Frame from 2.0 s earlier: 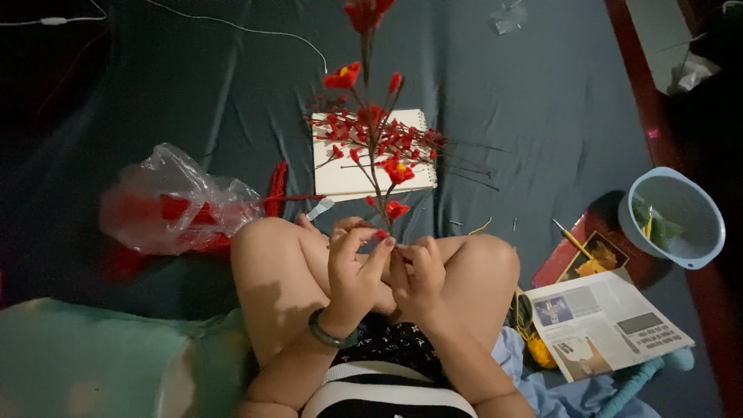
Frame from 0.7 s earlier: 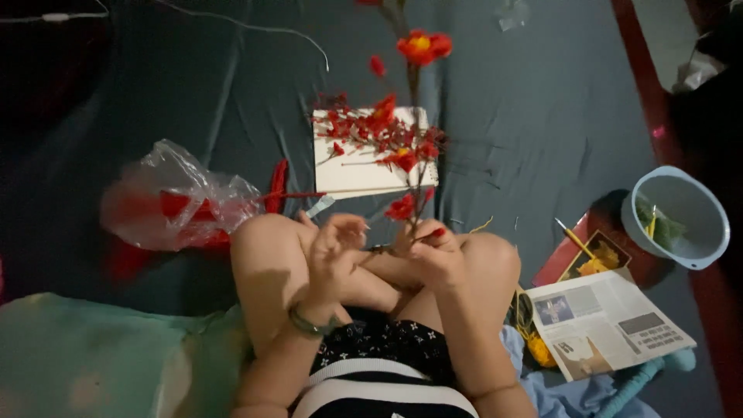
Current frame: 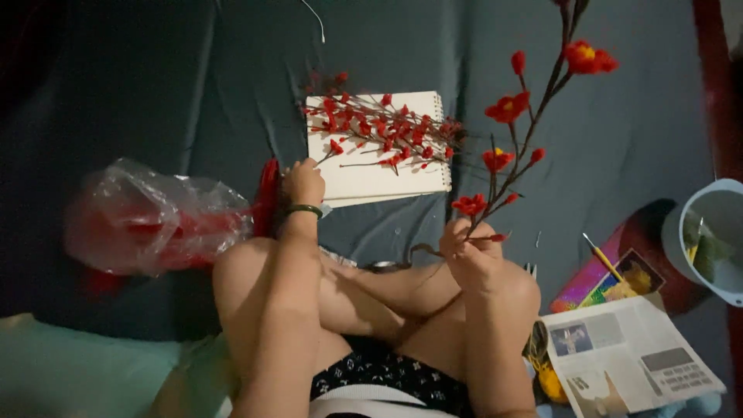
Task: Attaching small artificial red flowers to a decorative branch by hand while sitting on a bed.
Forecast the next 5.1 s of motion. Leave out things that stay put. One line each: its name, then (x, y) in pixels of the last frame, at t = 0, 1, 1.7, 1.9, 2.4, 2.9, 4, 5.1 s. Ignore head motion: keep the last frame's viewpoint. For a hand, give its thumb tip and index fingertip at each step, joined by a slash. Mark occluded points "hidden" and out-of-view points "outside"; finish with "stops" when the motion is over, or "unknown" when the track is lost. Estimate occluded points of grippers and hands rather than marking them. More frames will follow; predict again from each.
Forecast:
long branch with red blossoms: (532, 125) (504, 110) (619, 168) (630, 183) (590, 152) (567, 167) (555, 177) (432, 144)
small red flower with short stem: (394, 161) (388, 160) outside outside (451, 417) outside outside (436, 242)
left hand: (317, 169)/(317, 166) (387, 178)/(385, 177) (432, 280)/(437, 273) (434, 289)/(441, 284) (435, 291)/(434, 287) (428, 283)/(429, 286) (399, 280)/(401, 285) (406, 224)/(409, 219)
right hand: (455, 247)/(468, 242) (443, 226)/(453, 225) (446, 267)/(453, 267) (451, 262)/(455, 267) (448, 275)/(446, 270) (448, 280)/(449, 263) (409, 291)/(420, 270) (427, 225)/(440, 224)

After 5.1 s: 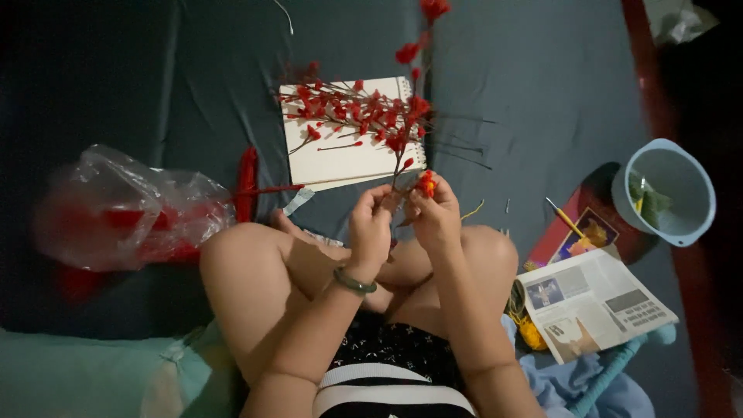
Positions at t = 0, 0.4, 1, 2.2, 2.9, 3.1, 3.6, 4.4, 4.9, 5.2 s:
long branch with red blossoms: (409, 116) (384, 115) (418, 95) (344, 29) (357, 40) (391, 45) (388, 49) (378, 51) (391, 53) (402, 58)
small red flower with short stem: (426, 185) (407, 176) (403, 182) (357, 140) (361, 152) (374, 156) (375, 157) (388, 165) (382, 151) (387, 153)
left hand: (390, 194)/(392, 190) (381, 182)/(382, 175) (386, 181)/(385, 187) (357, 159)/(360, 169) (361, 167)/(351, 175) (368, 174)/(362, 182) (364, 170)/(359, 180) (373, 172)/(365, 173) (368, 168)/(366, 170) (369, 165)/(371, 174)
right hand: (410, 194)/(422, 192) (395, 177)/(402, 175) (392, 182)/(396, 175) (364, 149)/(356, 135) (376, 155)/(371, 110) (391, 139)/(380, 123) (385, 149)/(400, 114) (366, 164)/(383, 164) (364, 155)/(379, 142) (358, 136)/(373, 135)

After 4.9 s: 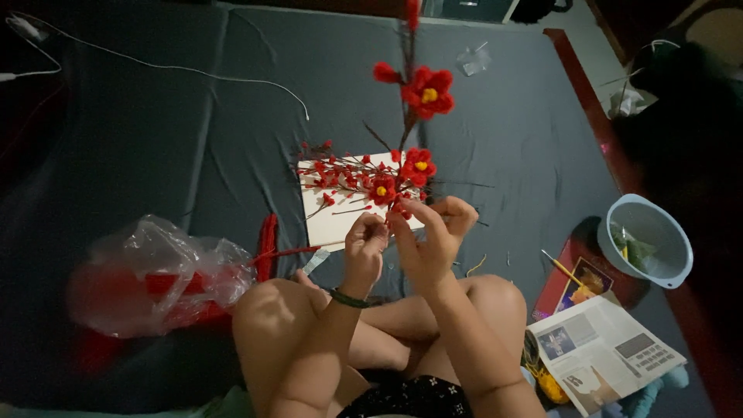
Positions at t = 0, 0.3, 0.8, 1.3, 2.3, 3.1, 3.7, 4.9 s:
long branch with red blossoms: (406, 134) (415, 137) (405, 145) (355, 153) (296, 108) (349, 132) (365, 134) (339, 135)
small red flower with short stem: (401, 210) (405, 212) (385, 214) (371, 216) (371, 216) (371, 216) hidden hidden
red bud on thin stem: (353, 210) (353, 210) (353, 210) (356, 208) (362, 204) (379, 208) hidden hidden
left hand: (386, 226)/(385, 227) (387, 224)/(389, 231) (388, 236)/(388, 223) (331, 210)/(328, 207) (317, 200)/(310, 204) (347, 206)/(342, 205) (352, 214)/(348, 208) (348, 214)/(344, 221)
right hand: (392, 213)/(405, 202) (386, 198)/(400, 196) (392, 201)/(395, 199) (397, 208)/(410, 194) (352, 217)/(360, 224) (370, 218)/(377, 222) (344, 222)/(352, 221) (344, 225)/(355, 213)

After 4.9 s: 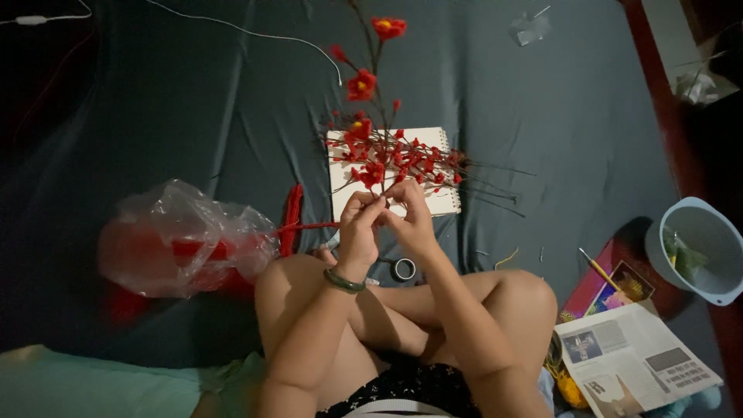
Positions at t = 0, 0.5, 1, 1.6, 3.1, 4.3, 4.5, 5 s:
long branch with red blossoms: (378, 110) (416, 109) (427, 108) (395, 108) (358, 118) (473, 130) (468, 125) (476, 127)
red bud on thin stem: hidden (409, 194) (409, 200) (401, 202) (391, 201) (367, 186) stops
red bud on thin stem: hidden (376, 189) (377, 192) (372, 194) (361, 183) hidden hidden hidden
left hand: (380, 198)/(375, 205) (392, 205)/(386, 209) (395, 209)/(391, 212) (390, 204)/(388, 208) (393, 213)/(385, 215) (359, 203)/(353, 194) (334, 185)/(333, 183) (341, 182)/(338, 178)
right hand: (375, 209)/(388, 197) (406, 202)/(398, 202) (389, 212)/(393, 215) (386, 217)/(390, 216) (386, 226)/(389, 224) (453, 215)/(458, 218) (447, 212)/(452, 217) (453, 214)/(457, 217)

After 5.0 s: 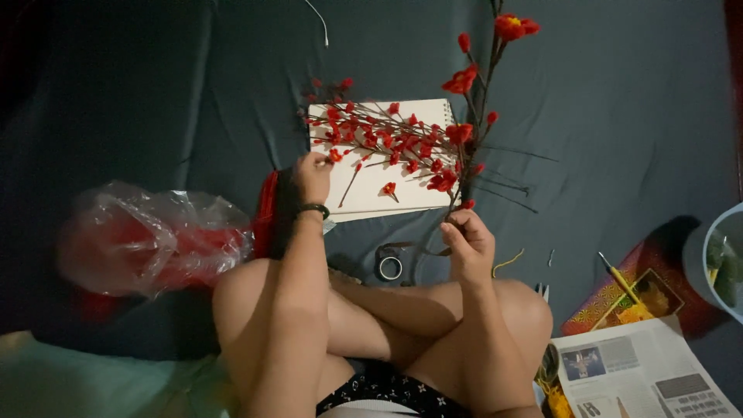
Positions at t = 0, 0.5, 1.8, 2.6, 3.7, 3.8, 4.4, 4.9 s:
long branch with red blossoms: (478, 118) (474, 120) (511, 127) (578, 140) (609, 189) (633, 247) (596, 218) (570, 179)
small red flower with stem: (334, 156) (382, 179) (439, 232) (465, 214) (416, 255) (411, 271) (378, 307) (330, 303)
left hand: (332, 165)/(327, 160) (396, 186)/(384, 176) (437, 229)/(432, 224) (442, 229)/(447, 226) (435, 251)/(435, 256) (436, 256)/(435, 258) (408, 280)/(406, 289) (388, 289)/(391, 292)
right hand: (442, 224)/(447, 228) (433, 231)/(437, 233) (434, 229)/(434, 230) (454, 223)/(458, 223) (446, 249)/(456, 250) (443, 260)/(452, 265) (431, 284)/(452, 283) (443, 271)/(454, 259)

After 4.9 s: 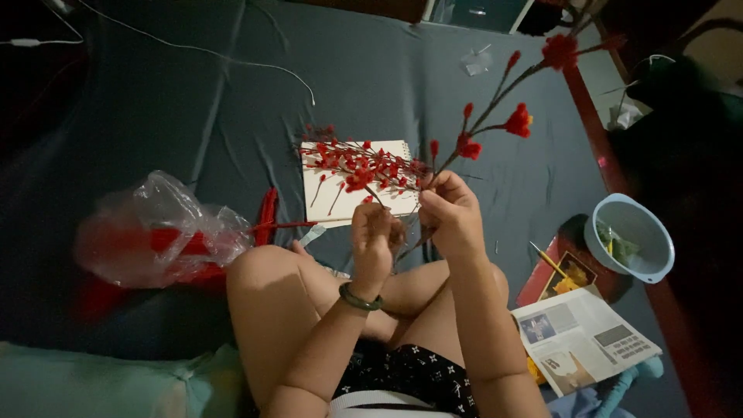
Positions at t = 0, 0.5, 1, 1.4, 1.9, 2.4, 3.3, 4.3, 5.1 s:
long branch with red blossoms: (482, 116) (457, 125) (468, 118) (468, 110) (447, 101) (361, 112) (458, 135) (468, 127) (514, 159)
small red flower with stem: (360, 180) (370, 171) (370, 195) (368, 175) (383, 175) (396, 152) (403, 176) (385, 182) (420, 198)
left hand: (386, 210)/(388, 213) (392, 202)/(393, 208) (399, 217)/(400, 221) (397, 205)/(398, 209) (395, 203)/(396, 204) (401, 198)/(398, 197) (396, 211)/(399, 205) (400, 226)/(398, 224) (404, 240)/(405, 243)
right hand: (421, 192)/(427, 185) (422, 188)/(436, 191) (411, 200)/(431, 196) (413, 199)/(405, 189) (411, 192)/(417, 196) (398, 208)/(403, 207) (387, 231)/(400, 234) (403, 226)/(415, 219) (408, 244)/(412, 237)

